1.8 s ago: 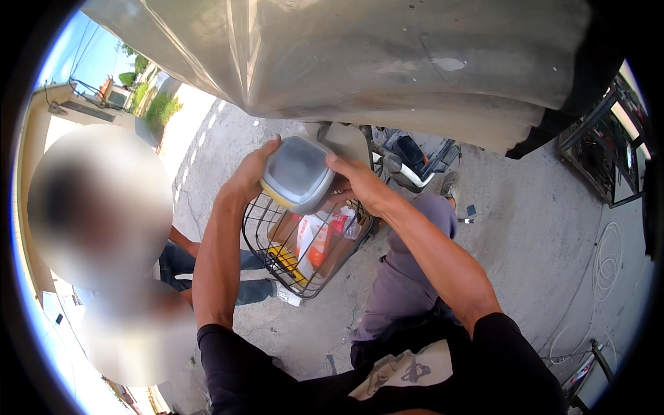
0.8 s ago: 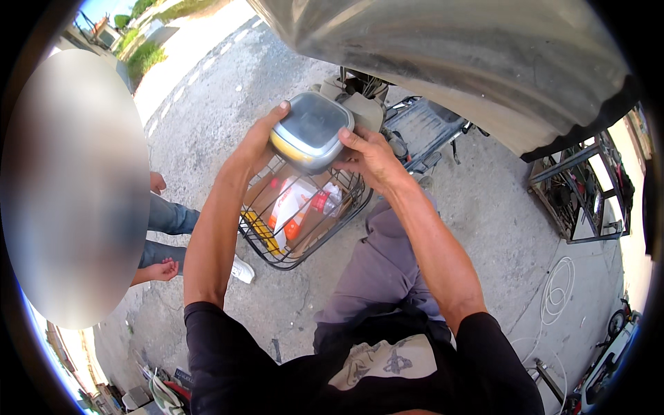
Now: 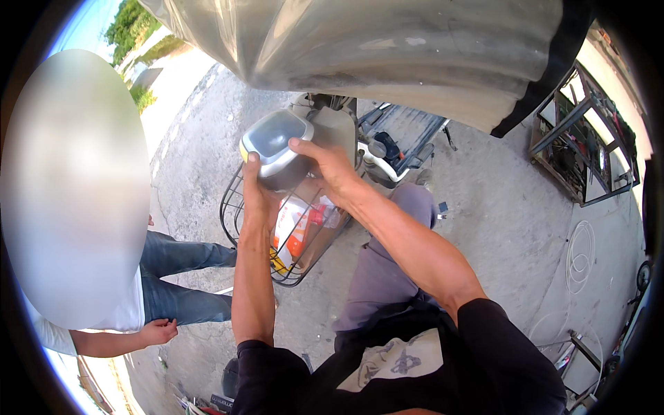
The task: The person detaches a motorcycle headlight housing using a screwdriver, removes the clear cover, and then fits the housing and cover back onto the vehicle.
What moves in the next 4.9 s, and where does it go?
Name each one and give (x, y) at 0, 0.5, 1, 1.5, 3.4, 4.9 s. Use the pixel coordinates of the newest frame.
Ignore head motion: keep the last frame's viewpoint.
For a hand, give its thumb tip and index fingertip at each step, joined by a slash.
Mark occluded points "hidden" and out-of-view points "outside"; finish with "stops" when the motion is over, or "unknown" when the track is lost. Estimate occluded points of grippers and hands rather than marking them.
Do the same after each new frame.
black headlight housing with silver rim: (278, 148) (274, 144) (281, 147) (277, 144) (311, 147) (292, 153)
left hand: (249, 152)/(265, 146) (242, 148)/(266, 141) (250, 156)/(264, 144) (242, 156)/(266, 144) (296, 140)/(275, 126) (324, 175)/(253, 145)
right hand: (292, 142)/(291, 150) (290, 125)/(284, 149) (289, 145)/(294, 148) (299, 122)/(296, 147) (342, 119)/(316, 130) (309, 176)/(297, 115)

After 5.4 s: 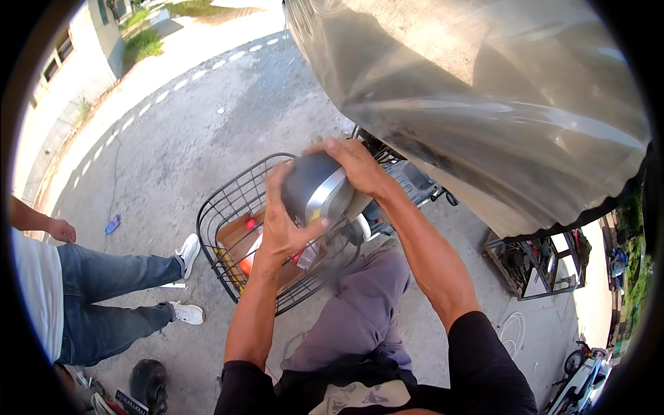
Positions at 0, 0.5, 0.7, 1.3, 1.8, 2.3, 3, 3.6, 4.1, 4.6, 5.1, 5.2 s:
black headlight housing with silver rim: (316, 190) (321, 194) (319, 191) (312, 184) (313, 183) (330, 172) (320, 189) (332, 192) stops
left hand: (327, 220)/(292, 163) (321, 209)/(287, 167) (299, 192)/(278, 163) (278, 171)/(291, 167) (276, 163)/(302, 171) (325, 221)/(296, 139) (336, 229)/(288, 168) (321, 169)/(324, 163) (328, 175)/(322, 163) (327, 179)/(319, 165) (334, 166)/(333, 171) (321, 152)/(310, 151)
right hand: (325, 139)/(309, 158) (328, 130)/(315, 153) (329, 136)/(320, 155) (323, 170)/(324, 140) (339, 196)/(334, 151) (349, 187)/(348, 131) (348, 204)/(359, 147) (316, 228)/(355, 164) (318, 230)/(355, 164) (324, 237)/(356, 167) (318, 227)/(360, 163) (319, 229)/(360, 164)

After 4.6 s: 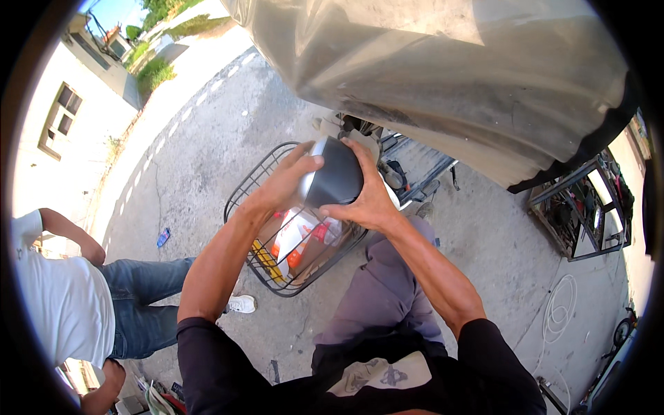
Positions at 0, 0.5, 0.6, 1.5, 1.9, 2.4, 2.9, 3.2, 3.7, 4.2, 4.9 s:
black headlight housing with silver rim: (332, 173) (328, 169) (326, 169) (327, 170) (334, 166) (326, 167) (322, 173) (317, 160) (311, 165) (311, 163) (301, 157)
left hand: (319, 157)/(320, 145) (318, 144)/(328, 148) (301, 135)/(303, 135) (296, 159)/(308, 150) (306, 166)/(309, 153) (323, 191)/(306, 156) (311, 181)/(308, 160) (281, 166)/(305, 152) (294, 175)/(298, 158) (281, 169)/(302, 157) (272, 168)/(290, 154)
right hand: (325, 211)/(347, 140) (318, 203)/(350, 136) (319, 204)/(350, 136) (318, 198)/(348, 135) (324, 171)/(354, 128) (312, 174)/(341, 123) (311, 156)/(313, 134) (331, 153)/(331, 128) (332, 174)/(340, 148) (335, 175)/(350, 147) (348, 240)/(346, 221)

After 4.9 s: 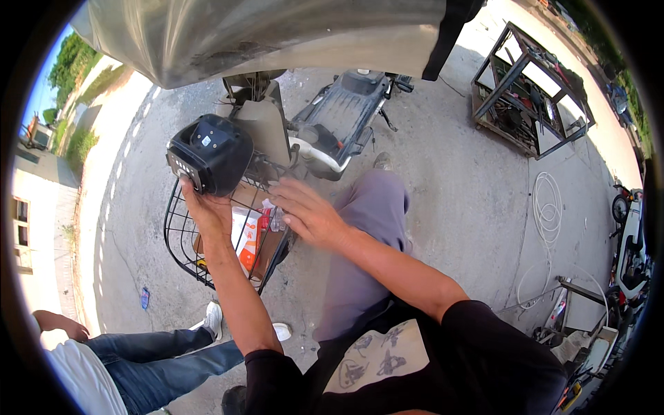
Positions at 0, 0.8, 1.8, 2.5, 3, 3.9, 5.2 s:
black headlight housing with silver rim: (210, 155) (206, 157) (223, 155) (223, 161) (221, 155) (231, 154) (226, 159)
dark translucent display cover: (324, 138) (324, 138) hidden hidden (371, 127) (298, 144) (234, 160)
left hand: (185, 178)/(200, 157) (183, 180)/(198, 156) (206, 176)/(205, 162) (192, 192)/(203, 168) (195, 181)/(205, 159) (222, 172)/(212, 151) (196, 176)/(207, 144)
right hand: (287, 217)/(276, 198) (286, 220)/(277, 203) (332, 142)/(336, 129) (330, 143)/(340, 124) (388, 126)/(360, 131) (302, 169)/(304, 114) (256, 185)/(242, 136)

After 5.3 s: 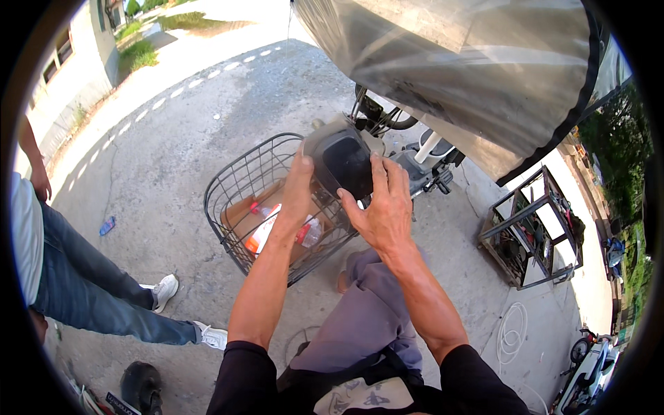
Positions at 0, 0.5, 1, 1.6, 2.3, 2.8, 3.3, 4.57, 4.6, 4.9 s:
black headlight housing with silver rim: (338, 159) (351, 155) (360, 153) (361, 153) (342, 161) (346, 163) (337, 158) (319, 152) stops
dark translucent display cover: (347, 164) (367, 159) (376, 156) (377, 156) (353, 167) (359, 179) (336, 163) (302, 151) stops
left hand: (305, 154)/(314, 137) (324, 165)/(314, 141) (343, 172)/(327, 145) (344, 171)/(328, 148) (354, 175)/(324, 146) (356, 188)/(319, 151) (334, 169)/(321, 146) (288, 148)/(316, 145) (289, 148)/(316, 144) (290, 148)/(320, 148)
right hand: (347, 193)/(375, 153) (363, 186)/(393, 152) (371, 181)/(398, 151) (370, 183)/(400, 151) (349, 192)/(379, 146) (336, 155)/(345, 127) (343, 168)/(357, 130) (324, 162)/(342, 136) (328, 161)/(342, 137) (330, 160)/(337, 141)

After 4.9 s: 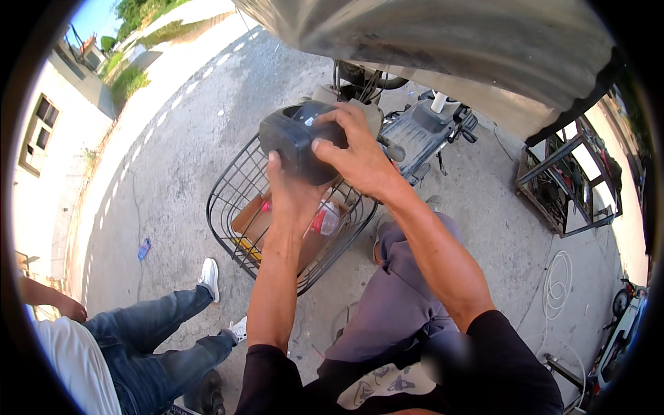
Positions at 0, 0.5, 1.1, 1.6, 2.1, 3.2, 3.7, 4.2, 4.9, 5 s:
black headlight housing with silver rim: (303, 142) (305, 140) (302, 138) (302, 135) (301, 137) (329, 144) (334, 142) (319, 143) (304, 132) (305, 132)
dark translucent display cover: (283, 144) (284, 142) (282, 141) (282, 141) (281, 142) (348, 164) (354, 164) (328, 152) stops
left hand: (267, 148)/(308, 132) (275, 147)/(304, 129) (286, 154)/(306, 134) (299, 154)/(312, 136) (313, 157)/(309, 131) (354, 175)/(292, 130) (357, 175)/(292, 131) (279, 148)/(296, 130) (271, 150)/(304, 134) (271, 151)/(304, 135)
right hand: (315, 149)/(322, 121) (314, 158)/(325, 125) (300, 168)/(322, 125) (298, 158)/(324, 122) (299, 161)/(321, 128) (339, 153)/(336, 94) (349, 165)/(340, 98) (366, 133)/(365, 94) (352, 218)/(349, 202) (351, 222)/(346, 207)

